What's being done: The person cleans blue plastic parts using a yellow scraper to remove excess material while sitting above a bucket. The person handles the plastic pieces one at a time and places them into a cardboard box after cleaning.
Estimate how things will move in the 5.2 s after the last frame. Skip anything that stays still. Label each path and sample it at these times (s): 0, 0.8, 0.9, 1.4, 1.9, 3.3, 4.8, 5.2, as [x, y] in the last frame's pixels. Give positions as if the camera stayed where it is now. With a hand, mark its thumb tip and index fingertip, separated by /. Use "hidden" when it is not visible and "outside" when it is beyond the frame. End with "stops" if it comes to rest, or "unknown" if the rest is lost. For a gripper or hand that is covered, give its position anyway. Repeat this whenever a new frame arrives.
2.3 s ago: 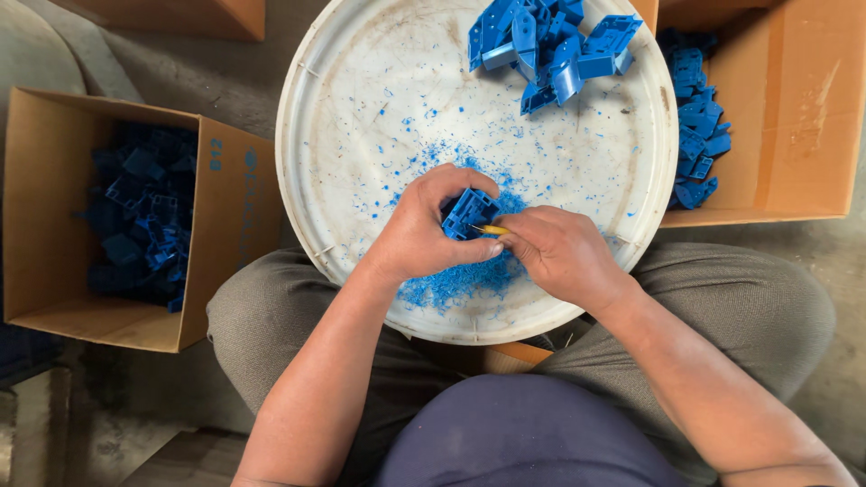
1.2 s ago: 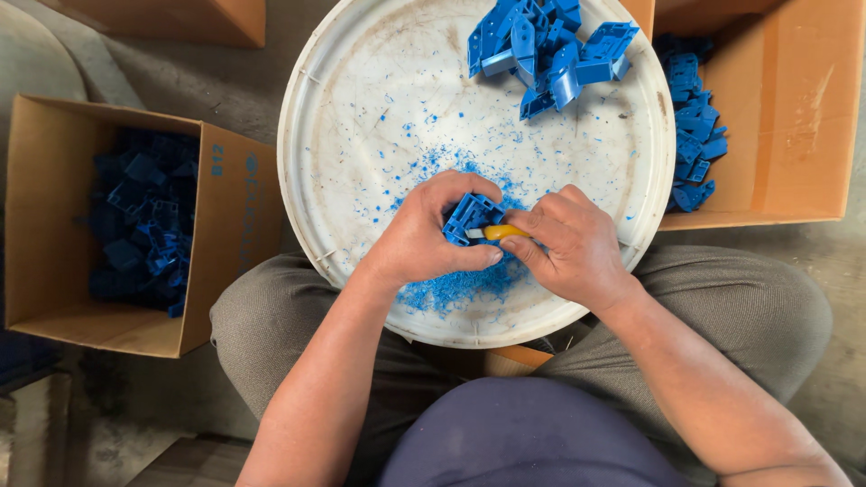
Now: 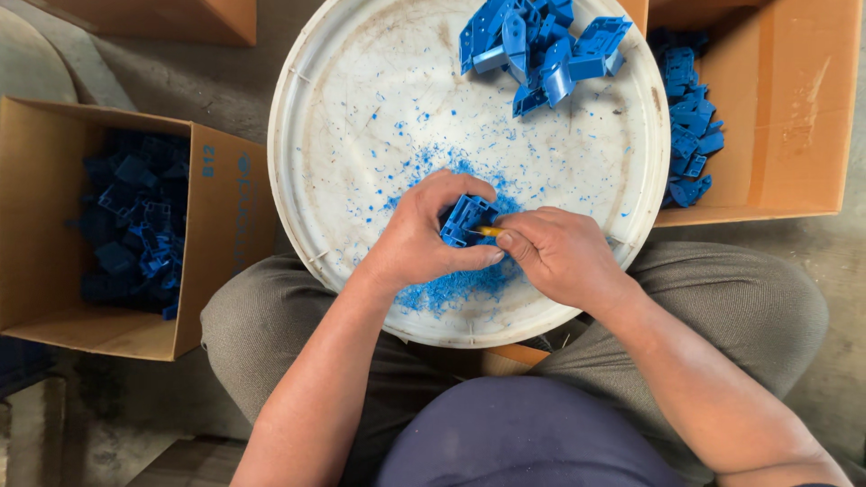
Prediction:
yellow scraper knife: [491, 231] [548, 221] [560, 234] [576, 276] [559, 248] [543, 234] [539, 224] [532, 227]
blue plastic part: [468, 222] [463, 223] [472, 231] [512, 261] [512, 265] [511, 265] [483, 218] [474, 236]
left hand: [495, 258]/[488, 200] [490, 285]/[485, 192] [495, 299]/[497, 201] [536, 335]/[540, 239] [536, 332]/[524, 253] [520, 294]/[526, 234] [505, 238]/[489, 192] [484, 251]/[466, 213]
right hand: [501, 238]/[503, 229] [554, 232]/[527, 230] [557, 254]/[538, 233] [542, 287]/[569, 238] [519, 272]/[535, 229] [512, 269]/[516, 230] [536, 223]/[519, 224] [531, 236]/[523, 211]

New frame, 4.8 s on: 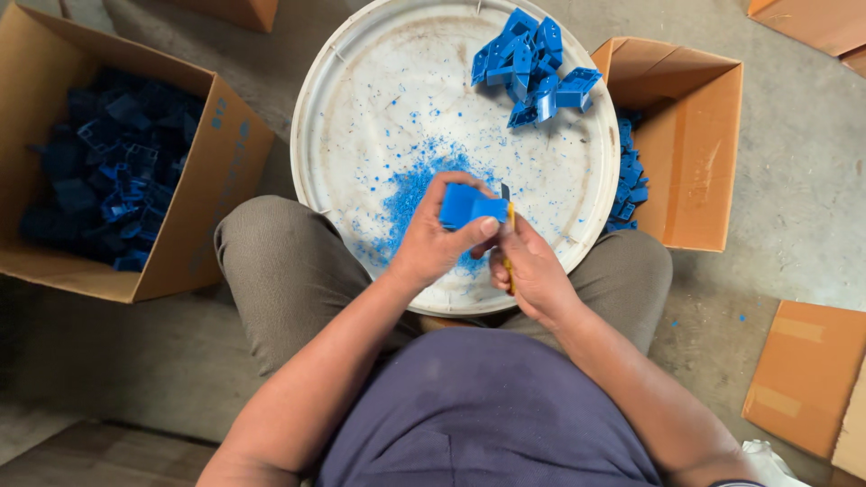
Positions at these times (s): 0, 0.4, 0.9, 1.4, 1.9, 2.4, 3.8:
yellow scraper knife: [510, 227] [511, 222] [499, 228] [484, 257] [505, 234] [493, 244] [582, 146]
blue plastic part: [472, 208] [465, 220] [463, 225] [454, 221] [447, 243] [453, 253] hidden
blue plastic part: [552, 100] [552, 100] [552, 100] [552, 100] [552, 100] [552, 100] [577, 132]
left hand: [492, 224]/[477, 191] [468, 236]/[466, 197] [466, 238]/[468, 203] [461, 231]/[456, 196] [449, 205]/[460, 205] [461, 212]/[467, 217] [447, 206]/[456, 201]
right hand: [509, 225]/[492, 226] [512, 227]/[503, 211] [500, 229]/[497, 225] [485, 260]/[478, 245] [469, 255]/[491, 233] [458, 256]/[495, 254] [564, 143]/[583, 131]

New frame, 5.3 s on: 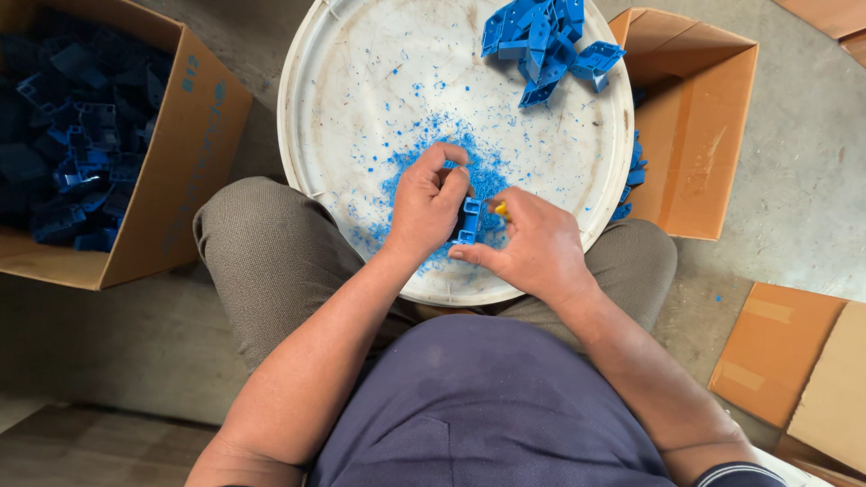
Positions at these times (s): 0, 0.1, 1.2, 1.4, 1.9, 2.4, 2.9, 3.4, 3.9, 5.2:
yellow scraper knife: [501, 208] [505, 205] [488, 243] [494, 220] [501, 202] [507, 204] [504, 208] [490, 229] [497, 202] [503, 207]
blue plastic part: [465, 221] [466, 220] [469, 217] [469, 205] [482, 203] [486, 206] [485, 208] [475, 206] [471, 197] [484, 193]
left hand: [464, 172]/[468, 166] [463, 172]/[466, 167] [460, 172]/[460, 167] [453, 164]/[457, 155] [458, 163]/[480, 192] [462, 164]/[482, 193] [467, 166]/[476, 194] [452, 158]/[456, 191] [458, 161]/[457, 191] [473, 183]/[463, 178]
right hand: [451, 260]/[496, 214] [452, 259]/[498, 212] [451, 252]/[497, 249] [463, 236]/[487, 228] [460, 231]/[503, 213] [460, 232]/[512, 221] [461, 231]/[506, 219] [462, 234]/[490, 241] [464, 222]/[504, 210] [466, 218]/[504, 221]

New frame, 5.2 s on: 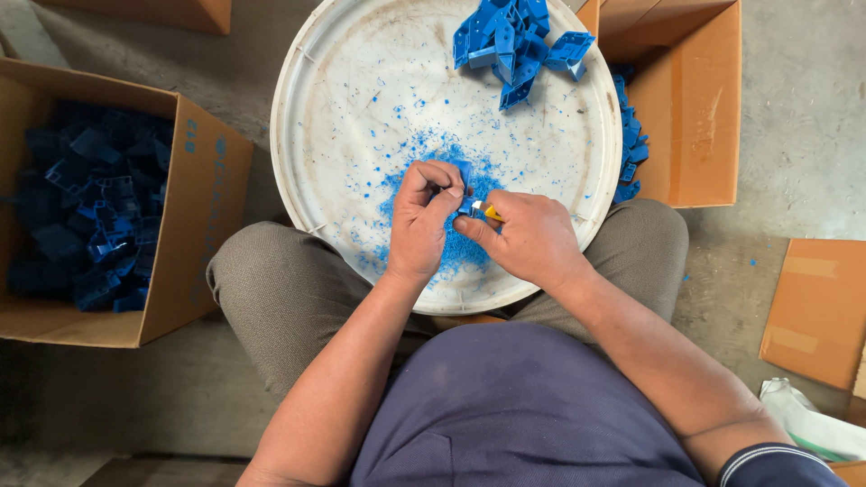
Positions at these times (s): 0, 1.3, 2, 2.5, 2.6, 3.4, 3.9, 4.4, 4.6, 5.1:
yellow scraper knife: [491, 211] [484, 211] [482, 214] [482, 213] [482, 215] [477, 223] [476, 237] [485, 215] [484, 219] [497, 206]
blue plastic part: [460, 203] [459, 223] [461, 223] [458, 221] [459, 222] [458, 219] [451, 208] [449, 199] stops
left hand: [457, 193]/[446, 191] [458, 173]/[453, 199] [461, 171]/[456, 197] [459, 167]/[453, 196] [457, 168]/[453, 197] [454, 165]/[452, 194] [432, 161]/[434, 190] [416, 166]/[425, 178] [415, 166]/[425, 179] [426, 163]/[435, 170]
right hand: [457, 227]/[496, 224] [446, 264]/[486, 218] [448, 261]/[484, 222] [445, 258]/[481, 217] [445, 259]/[481, 221] [442, 260]/[479, 228] [444, 248]/[486, 247] [451, 227]/[492, 230] [452, 225]/[490, 232] [502, 190]/[492, 195]

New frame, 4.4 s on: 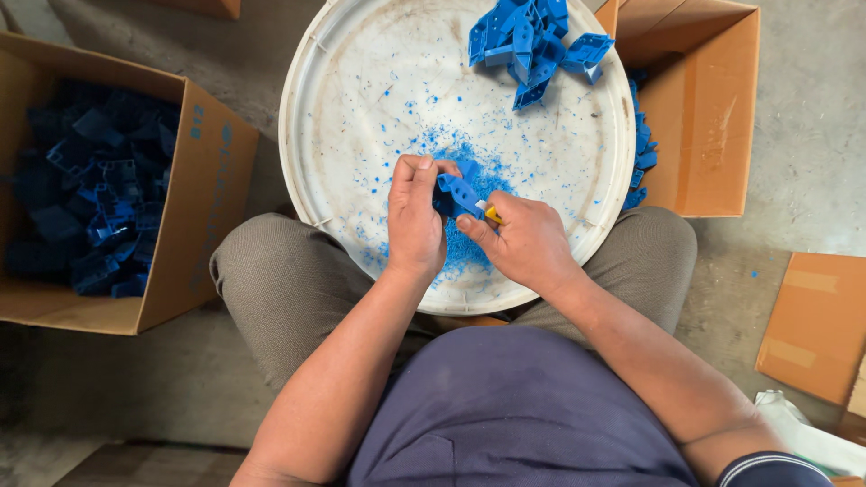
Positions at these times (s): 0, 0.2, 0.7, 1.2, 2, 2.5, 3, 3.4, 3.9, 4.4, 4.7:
yellow scraper knife: [491, 212] [490, 217] [504, 204] [493, 206] [491, 204] [481, 213] [488, 211] [487, 227] [491, 225] [505, 202] [484, 196]
blue plastic part: [456, 195] [456, 195] [459, 194] [456, 199] [447, 187] [447, 190] [451, 195] [459, 204] [460, 208] [468, 208] [448, 217]
left hand: [424, 161]/[433, 173] [424, 160]/[433, 174] [435, 157]/[443, 165] [454, 159]/[450, 175] [459, 160]/[442, 184] [467, 161]/[444, 187] [462, 161]/[446, 182] [483, 178]/[450, 196] [472, 176]/[463, 186] [446, 173]/[453, 155] [447, 168]/[445, 165]
right hand: [458, 223]/[497, 228] [459, 221]/[495, 230] [511, 187]/[500, 192] [457, 240]/[486, 206] [457, 235]/[491, 211] [451, 238]/[489, 220] [454, 245]/[486, 213] [456, 257]/[493, 231] [451, 256]/[489, 230] [475, 212]/[483, 200] [480, 200]/[469, 188]

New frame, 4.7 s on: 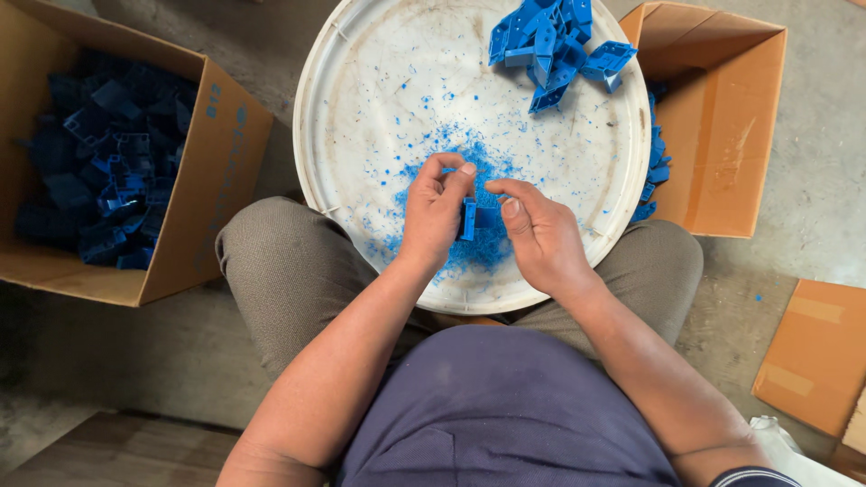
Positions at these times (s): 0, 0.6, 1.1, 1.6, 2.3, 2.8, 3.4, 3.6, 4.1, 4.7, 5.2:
yellow scraper knife: [506, 200] [497, 216] [500, 214] [494, 222] [495, 225] [490, 241] [493, 246] [495, 238] [522, 204] [518, 207] [511, 217]
blue plastic part: [467, 218] [467, 224] [472, 224] [473, 228] [474, 227] [474, 221] [476, 226] [476, 217] [487, 213] stops
left hand: [470, 169]/[468, 166] [475, 175]/[469, 167] [474, 176]/[468, 168] [477, 179]/[468, 176] [480, 181]/[469, 178] [478, 177]/[466, 176] [477, 177]/[464, 176] [471, 174]/[461, 169] [476, 171]/[476, 195] [475, 175]/[475, 202] [480, 175]/[480, 207]
right hand: [502, 204]/[491, 191] [454, 264]/[488, 213] [454, 259]/[490, 219] [453, 259]/[492, 227] [454, 258]/[493, 229] [454, 253]/[499, 249] [455, 255]/[505, 253] [465, 245]/[502, 242] [478, 238]/[514, 210] [467, 252]/[519, 213] [463, 256]/[514, 223]

